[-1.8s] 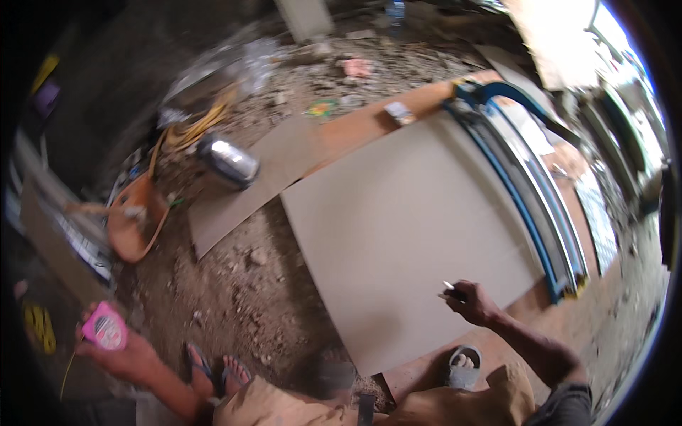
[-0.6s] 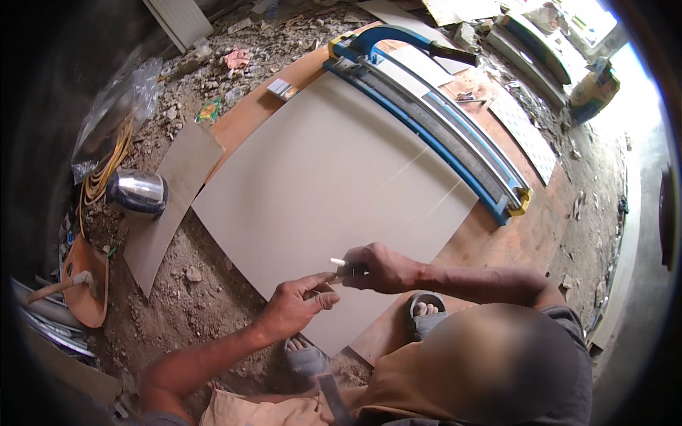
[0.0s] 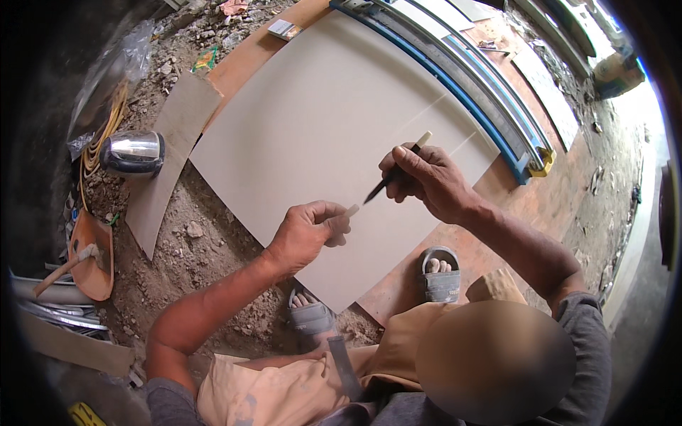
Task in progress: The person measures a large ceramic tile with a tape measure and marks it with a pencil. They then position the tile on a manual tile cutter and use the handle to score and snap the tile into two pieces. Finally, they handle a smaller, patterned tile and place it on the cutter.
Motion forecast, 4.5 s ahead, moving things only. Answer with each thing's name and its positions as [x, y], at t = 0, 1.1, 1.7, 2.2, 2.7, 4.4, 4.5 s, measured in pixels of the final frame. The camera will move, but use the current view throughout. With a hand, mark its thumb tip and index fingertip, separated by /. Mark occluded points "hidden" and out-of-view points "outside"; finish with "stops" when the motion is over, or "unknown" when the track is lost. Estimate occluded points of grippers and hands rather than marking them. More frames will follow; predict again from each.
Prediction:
black and white marking pen: [388, 179] [472, 217] hidden hidden hidden [489, 208] [489, 208]
large beige ceramic tile: [341, 149] [341, 149] [341, 149] [341, 149] [341, 149] [332, 164] [334, 164]
small beige tile offcut: [444, 13] [444, 13] [444, 13] [448, 12] [440, 11] [459, 4] [459, 4]
left hand: [347, 217]/[347, 218] [366, 171]/[367, 153] [419, 93]/[405, 74] [438, 91]/[433, 69] unknown
right hand: [401, 146]/[386, 170] [445, 215]/[457, 219] [477, 36]/[477, 37] [457, 33]/[453, 36] [456, 35]/[455, 39] [480, 242]/[487, 206] [479, 242]/[485, 206]

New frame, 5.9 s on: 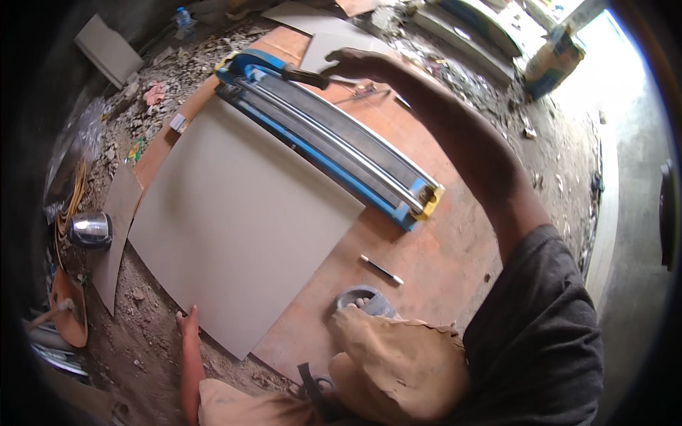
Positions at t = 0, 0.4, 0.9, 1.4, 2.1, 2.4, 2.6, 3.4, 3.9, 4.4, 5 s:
large beige ceramic tile: [243, 218] [233, 223] [240, 216] [219, 223] [241, 219] [241, 218] [246, 217] [264, 217] [267, 216] [262, 211] [269, 185]
blue tile cutter handle: [272, 66] [302, 78] [466, 184] [459, 195] [459, 195] [459, 195] [459, 195] [453, 192] [469, 185] [462, 192] [461, 193]
left hand: [194, 304]/[179, 309] [185, 305]/[188, 314] [186, 295]/[194, 303] [176, 287]/[186, 293] [178, 289]/[183, 295] [187, 288]/[191, 292] [182, 287]/[192, 288] [176, 290]/[192, 290] [196, 294]/[209, 290] [199, 293]/[212, 292] [214, 264]/[223, 268]
right hand: [319, 83]/[329, 70] [338, 96]/[349, 110] [545, 242]/[548, 222] [320, 161]/[332, 172] [353, 178]/[363, 193] [347, 183]/[362, 182] [346, 187]/[362, 179] [471, 224]/[488, 187] [505, 221]/[513, 213] [500, 226]/[511, 222] [500, 232]/[509, 227]

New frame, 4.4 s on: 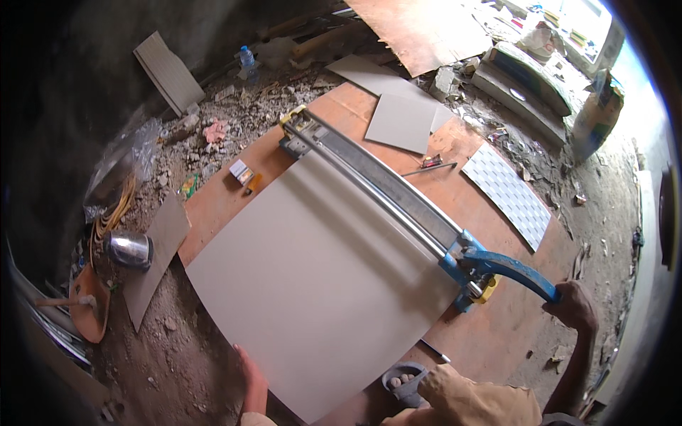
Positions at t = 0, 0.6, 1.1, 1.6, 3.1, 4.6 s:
large beige ceramic tile: [317, 279] [329, 259] [356, 239] [356, 239] [366, 232] [356, 234]
blue tile cutter handle: [516, 273] [514, 274] [512, 275] [510, 277] [504, 268] [489, 287]
left hand: [235, 344]/[248, 343] [258, 321]/[264, 324] [292, 301]/[292, 313] [293, 303]/[292, 317] [299, 290]/[295, 295] [287, 311]/[288, 313]
right hand: [549, 307]/[558, 302] [547, 312]/[556, 306] [545, 314]/[554, 309] [542, 319]/[548, 310] [528, 308]/[535, 295] [462, 195]/[468, 204]

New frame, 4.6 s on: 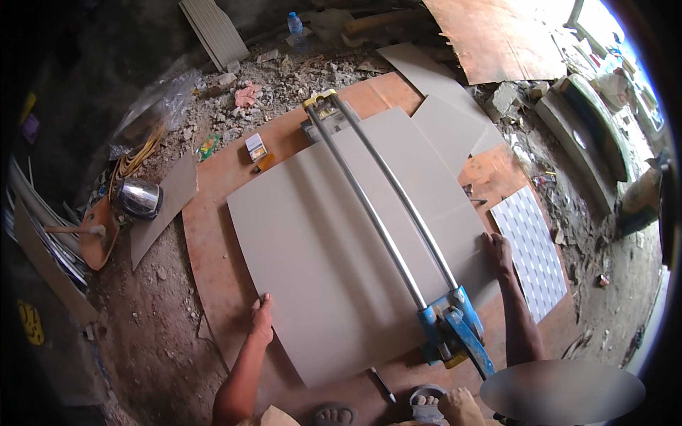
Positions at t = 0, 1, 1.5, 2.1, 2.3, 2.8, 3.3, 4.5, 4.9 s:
large beige ceramic tile: [357, 243] [367, 261] [367, 257] [379, 263] [379, 264] [376, 258] [365, 248] [371, 261] [374, 260]
blue tile cutter handle: [472, 344] [471, 333] [467, 312] stops
left hand: [268, 295]/[271, 295] [279, 321]/[288, 324] [277, 320]/[286, 322] [276, 320]/[284, 321] [275, 320]/[285, 322] [275, 318]/[282, 319] [277, 323]/[280, 328] [277, 318]/[280, 322] [278, 317]/[279, 321]
right hand: [485, 236]/[488, 246] [491, 380]/[482, 379] [504, 281]/[511, 292] [489, 280]/[484, 285] [490, 279]/[485, 283] [489, 271]/[485, 278] [492, 282]/[489, 284] [491, 277]/[488, 285] [491, 276]/[487, 281]

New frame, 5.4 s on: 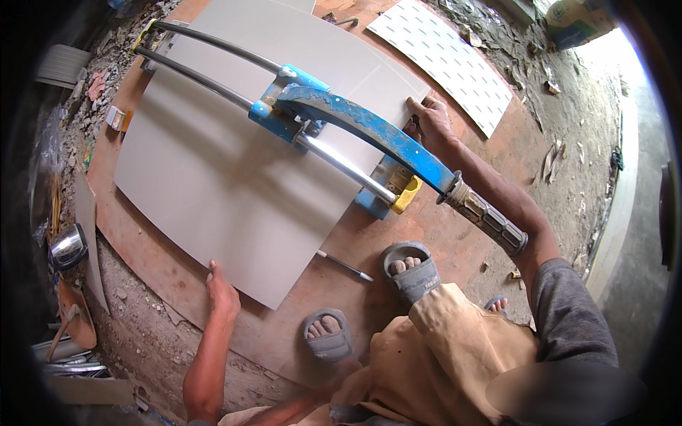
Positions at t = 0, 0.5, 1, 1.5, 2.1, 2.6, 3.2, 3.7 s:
large beige ceramic tile: [262, 142] [263, 140] [263, 137] [259, 138] [258, 138] [250, 139] [241, 145] [256, 140]
blue tile cutter handle: [375, 130] [375, 130] [390, 134] [455, 194] [454, 197] [450, 190] [171, 29] [188, 22]
left hand: [212, 260]/[222, 261] [213, 257]/[223, 257] [214, 252]/[227, 254] [212, 254]/[227, 255] [212, 254]/[226, 253] [220, 255]/[231, 256] [224, 250]/[233, 253] [219, 247]/[231, 246]
right hand: [408, 97]/[405, 105] [409, 97]/[407, 106] [472, 220]/[466, 176] [517, 272]/[525, 270] [512, 268]/[501, 250] [517, 265]/[508, 243] [196, 38]/[202, 47] [238, 36]/[256, 36]

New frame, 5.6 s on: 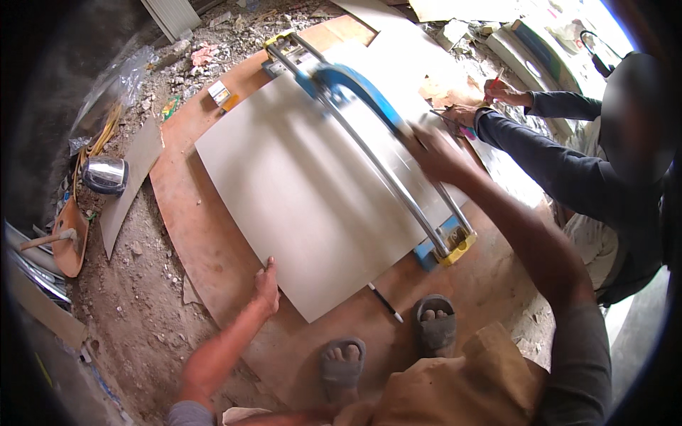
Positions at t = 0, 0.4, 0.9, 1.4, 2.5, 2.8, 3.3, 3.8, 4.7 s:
large beige ceramic tile: [325, 176] [327, 176] [328, 168] [326, 171] [328, 183] [321, 187] [307, 195] [280, 199] [278, 203]
blue tile cutter handle: [362, 92] [317, 42] [313, 31] [314, 34] [324, 43] stops
snapped beige tile piece: hidden hidden hidden hidden hidden hidden [421, 138] [399, 133] [394, 120]
left hand: [273, 257]/[277, 261] [273, 255]/[274, 263] [272, 251]/[278, 255] [273, 251]/[280, 254] [272, 248]/[278, 253] [266, 247]/[274, 250] [259, 248]/[271, 251] [222, 248]/[235, 256] [234, 250]/[237, 270]
right hand: [411, 142]/[405, 138] [343, 61]/[353, 75] [341, 44]/[351, 50] [342, 49]/[354, 60] [344, 68]/[352, 70] [333, 60]/[341, 64] [459, 110]/[460, 121] [434, 124]/[439, 132] [374, 223]/[370, 224]

